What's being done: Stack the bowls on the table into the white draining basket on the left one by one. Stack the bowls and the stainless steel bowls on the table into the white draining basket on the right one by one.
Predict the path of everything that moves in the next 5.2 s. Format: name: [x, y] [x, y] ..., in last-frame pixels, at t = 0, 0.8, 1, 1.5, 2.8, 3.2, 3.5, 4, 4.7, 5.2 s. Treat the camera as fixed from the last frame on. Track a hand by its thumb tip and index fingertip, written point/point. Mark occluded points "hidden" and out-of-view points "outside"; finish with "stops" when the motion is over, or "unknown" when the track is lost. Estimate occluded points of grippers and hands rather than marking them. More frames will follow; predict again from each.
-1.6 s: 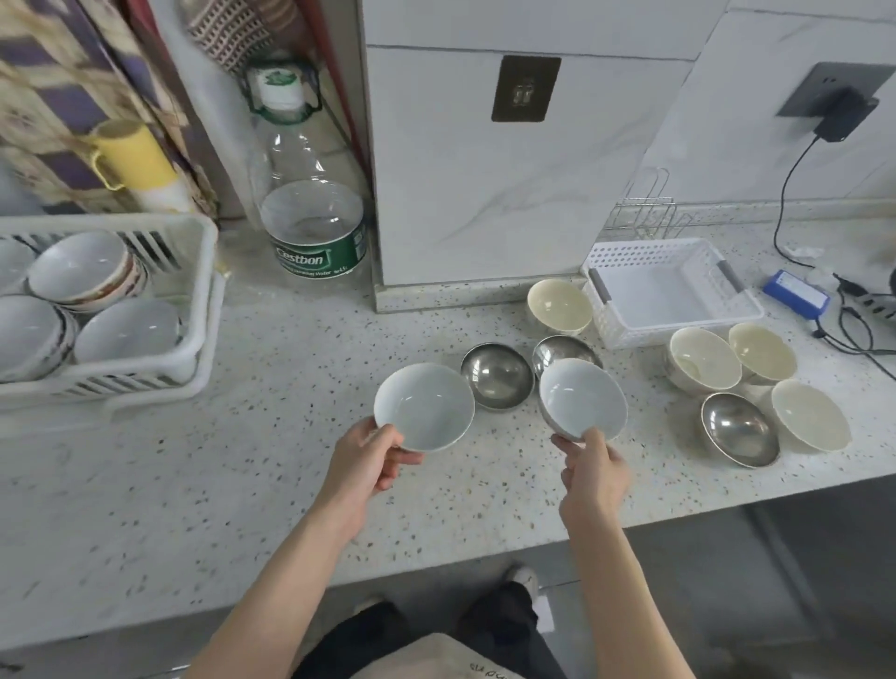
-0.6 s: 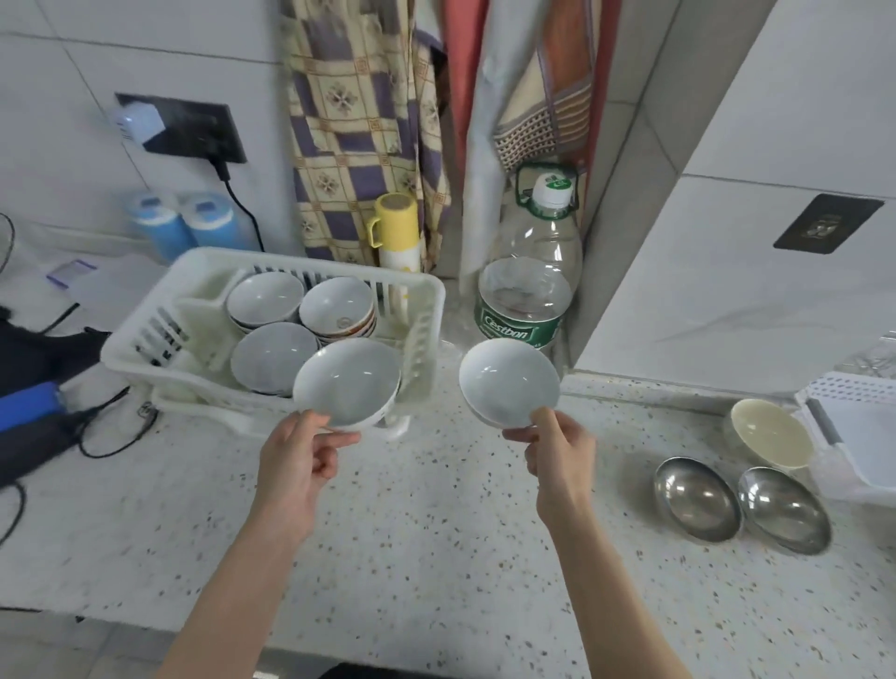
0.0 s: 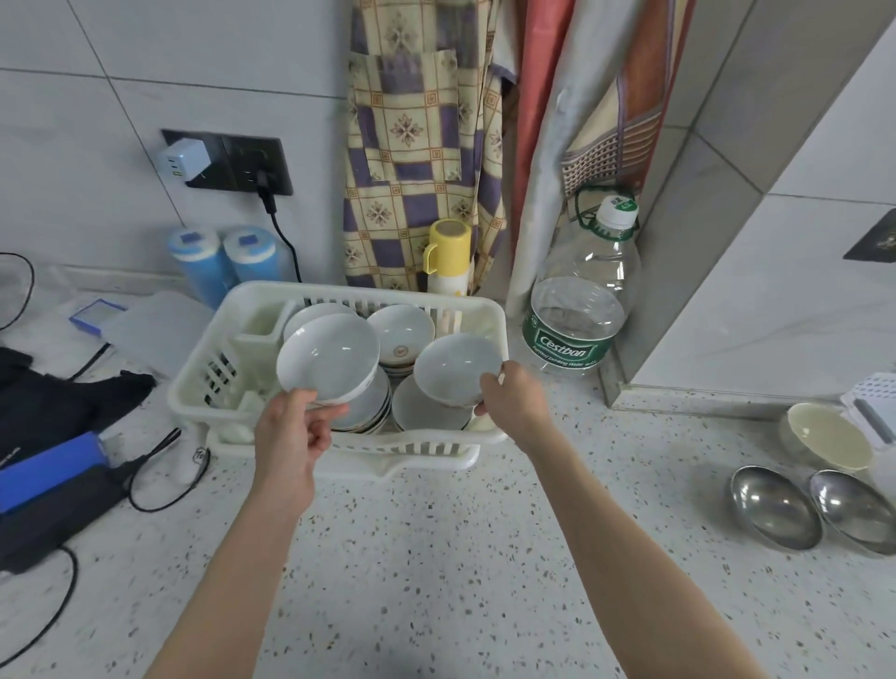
white ceramic bowl: [328, 358] [356, 356] [362, 356] [387, 359] [437, 389] [433, 394] [433, 392] [433, 392] hidden hidden
white ceramic bowl: [456, 370] [430, 399] [431, 400] [437, 403] hidden hidden hidden hidden hidden hidden
left hand: [316, 389]/[317, 379] [343, 384]/[347, 377] [347, 386]/[352, 376] [368, 388]/[375, 383] [404, 393]/[396, 372] [398, 407]/[399, 383] [397, 405]/[397, 385] [551, 523]/[568, 517] outside outside
right hand: [491, 378]/[490, 378] [475, 392]/[473, 400] [475, 394]/[475, 393] [468, 386]/[477, 387] [482, 392]/[477, 389] [478, 390]/[475, 384] [504, 386]/[494, 373] [676, 496]/[659, 484] outside outside

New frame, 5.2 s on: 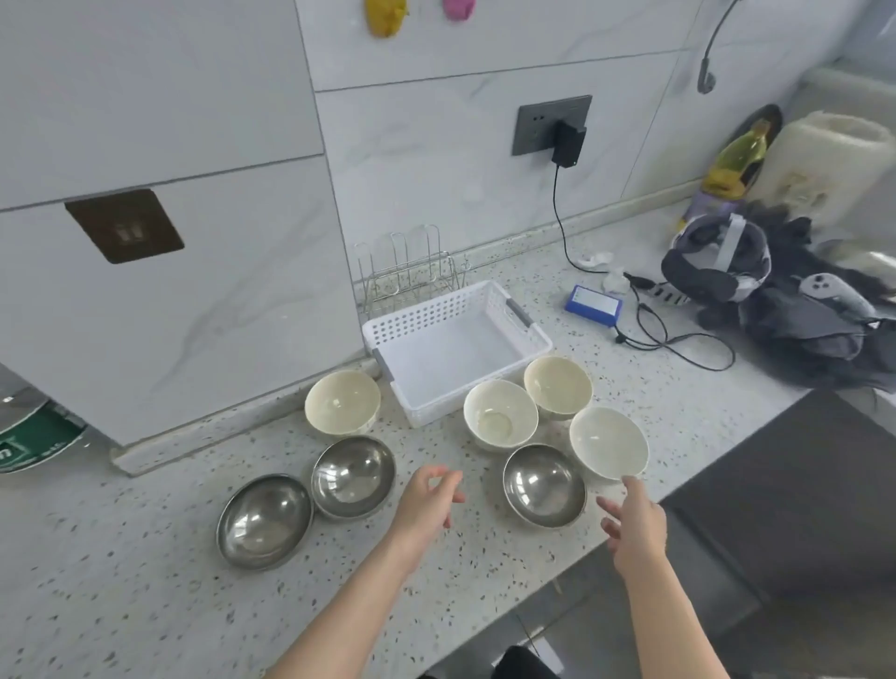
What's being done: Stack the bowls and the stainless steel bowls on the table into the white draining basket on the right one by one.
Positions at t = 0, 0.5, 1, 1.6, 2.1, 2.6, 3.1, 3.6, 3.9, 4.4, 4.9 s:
off-white ribbed bowl: [500, 416] [494, 416] [496, 414] [427, 378] [408, 354] [418, 344] [421, 343] [418, 339] [423, 355] stops
off-white ribbed bowl: [608, 444] [605, 444] [635, 383] [494, 318] [458, 329] [473, 312] [473, 303] [464, 305] [436, 314] [418, 330] [416, 332]
left hand: [456, 465]/[452, 465] [495, 440]/[496, 444] [492, 439]/[494, 436] [421, 404]/[424, 398] [402, 379]/[405, 372] [411, 364]/[405, 364] [411, 364]/[390, 346] [421, 348]/[369, 337] [403, 372]/[379, 353] [396, 379]/[370, 368] [408, 390]/[386, 373]
right hand: [624, 477]/[619, 488] [630, 476]/[624, 475] [661, 406]/[650, 408] [519, 326]/[515, 339] [478, 332]/[479, 341] [493, 323]/[492, 330] [494, 318]/[485, 323] [476, 319]/[475, 332] [462, 323]/[451, 321] [442, 330]/[438, 327] [438, 337]/[440, 327]

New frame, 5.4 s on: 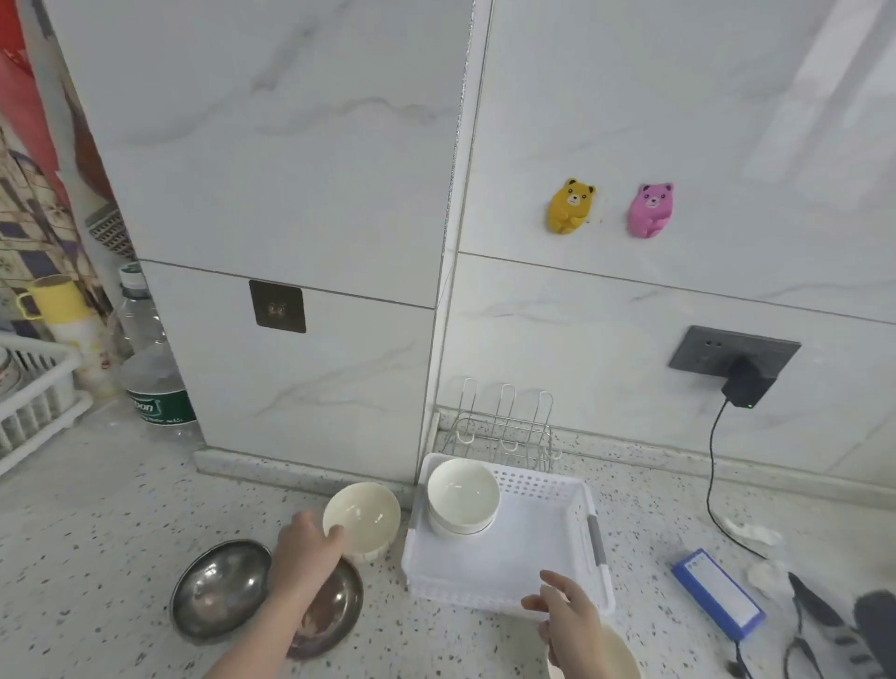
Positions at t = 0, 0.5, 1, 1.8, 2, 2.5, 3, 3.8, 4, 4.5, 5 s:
cream bowl with grid pattern: [363, 519] [362, 520] [356, 506] [440, 540] [467, 541] [475, 542] [494, 545] [546, 516] [560, 511] [552, 506] [545, 512]
cream bowl with grid pattern: [610, 658] [610, 658] [591, 677] [665, 656] [634, 578] [543, 521] [548, 521] [546, 533] [545, 537] [544, 544] [544, 544]
left hand: [336, 528]/[317, 519] [324, 533]/[323, 542] [322, 525]/[329, 535] [395, 547]/[393, 567] [425, 553]/[437, 571] [438, 565]/[455, 574] [460, 567]/[477, 578] [512, 526]/[522, 546] [534, 515]/[537, 529] [527, 508]/[516, 528] [520, 523]/[529, 535]
right hand: [544, 595]/[534, 578] outside/[566, 663] outside outside [649, 623]/[636, 613] [558, 549]/[548, 547] [559, 564]/[544, 555] [581, 538]/[575, 533] [594, 535]/[589, 537] [583, 526]/[585, 533] [578, 536]/[578, 536]

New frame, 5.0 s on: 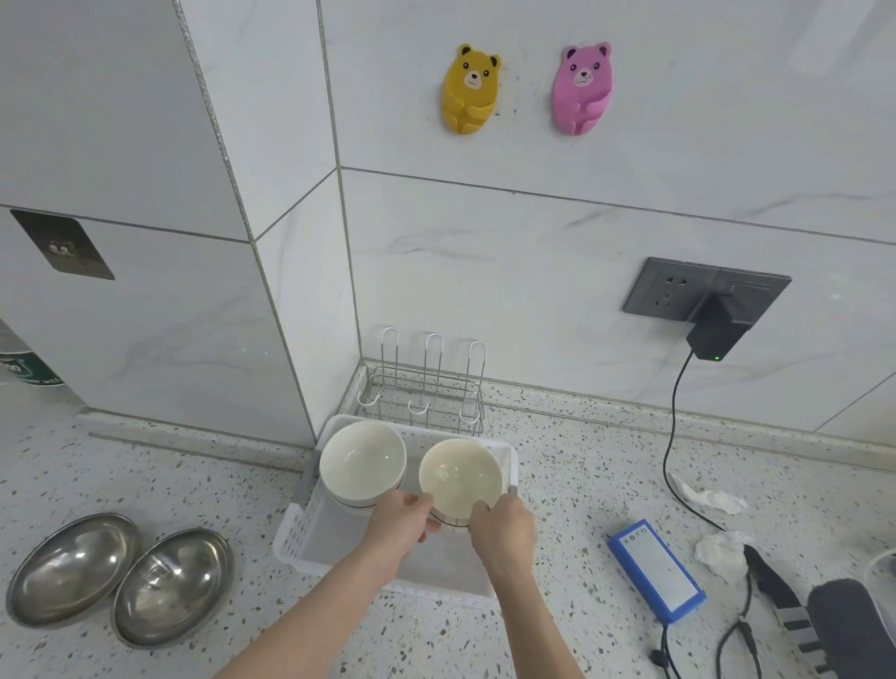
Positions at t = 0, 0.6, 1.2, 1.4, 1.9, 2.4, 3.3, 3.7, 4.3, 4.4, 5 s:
stainless steel bowl: outside outside outside outside outside outside [448, 564] [421, 534] [436, 539] [442, 539] [457, 545]
stainless steel bowl: [172, 587] [172, 587] [172, 587] [172, 587] [172, 587] [169, 589] [245, 587] [260, 564] [259, 551] [260, 554] [277, 550]
left hand: [426, 493]/[431, 507] [432, 495]/[428, 506] [268, 626]/[290, 623] outside [131, 644]/[148, 638] [137, 635]/[150, 630] [201, 612]/[197, 572] [222, 577]/[212, 547] [217, 575]/[211, 539] [217, 578]/[212, 545] [234, 568]/[230, 540]
right hand: [490, 508]/[496, 506] [483, 522]/[474, 523] [377, 619]/[364, 582] outside/[337, 645] outside outside [486, 594]/[480, 574] [470, 546]/[460, 562] [470, 532]/[457, 550] [469, 534]/[456, 549] [484, 552]/[496, 525]

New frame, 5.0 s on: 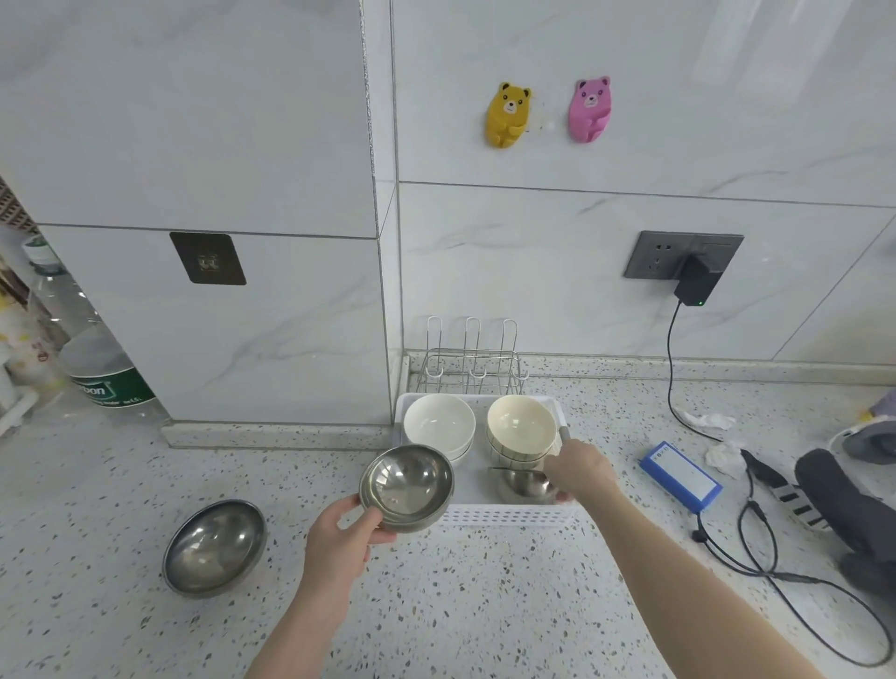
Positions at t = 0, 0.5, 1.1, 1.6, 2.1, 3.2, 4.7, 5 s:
stainless steel bowl: [407, 487] [431, 479] [439, 471] [441, 476] stops
stainless steel bowl: [214, 547] [214, 547] [214, 547] [214, 547] [214, 547] [223, 546] [411, 496] [434, 465]
left hand: [378, 506]/[365, 488] [398, 486]/[402, 497] [414, 440]/[408, 459] [424, 444]/[411, 458] [418, 474]/[414, 470] [197, 567]/[162, 560] [375, 478]/[377, 495] [401, 428]/[412, 428]
right hand: [562, 470]/[560, 455] [460, 491]/[452, 453] [460, 458]/[468, 464] [450, 466]/[463, 470] [445, 480]/[455, 477] [319, 568]/[301, 564] [437, 509]/[443, 491] [463, 457]/[467, 448]

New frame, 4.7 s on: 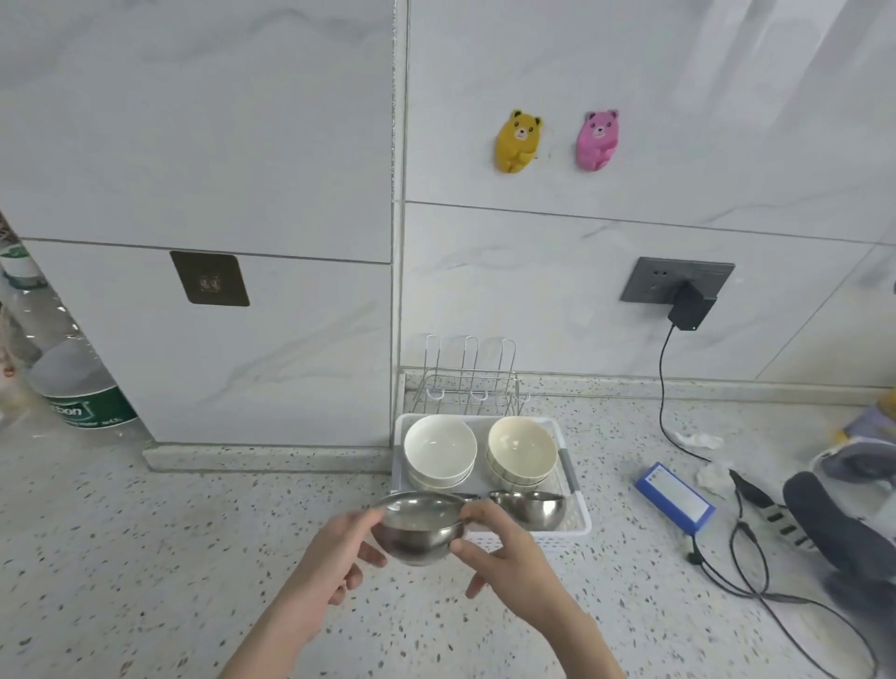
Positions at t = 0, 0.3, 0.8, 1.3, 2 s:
stainless steel bowl: [419, 526] [443, 493] [446, 457] [446, 467] [449, 485]
left hand: [382, 509]/[382, 525] [411, 458]/[420, 456] [415, 432]/[422, 453] [433, 445]/[426, 449] [436, 479]/[431, 469]
right hand: [449, 543]/[454, 523] [474, 487]/[476, 477] [468, 431]/[470, 444] [469, 449]/[475, 461] [459, 479]/[471, 477]

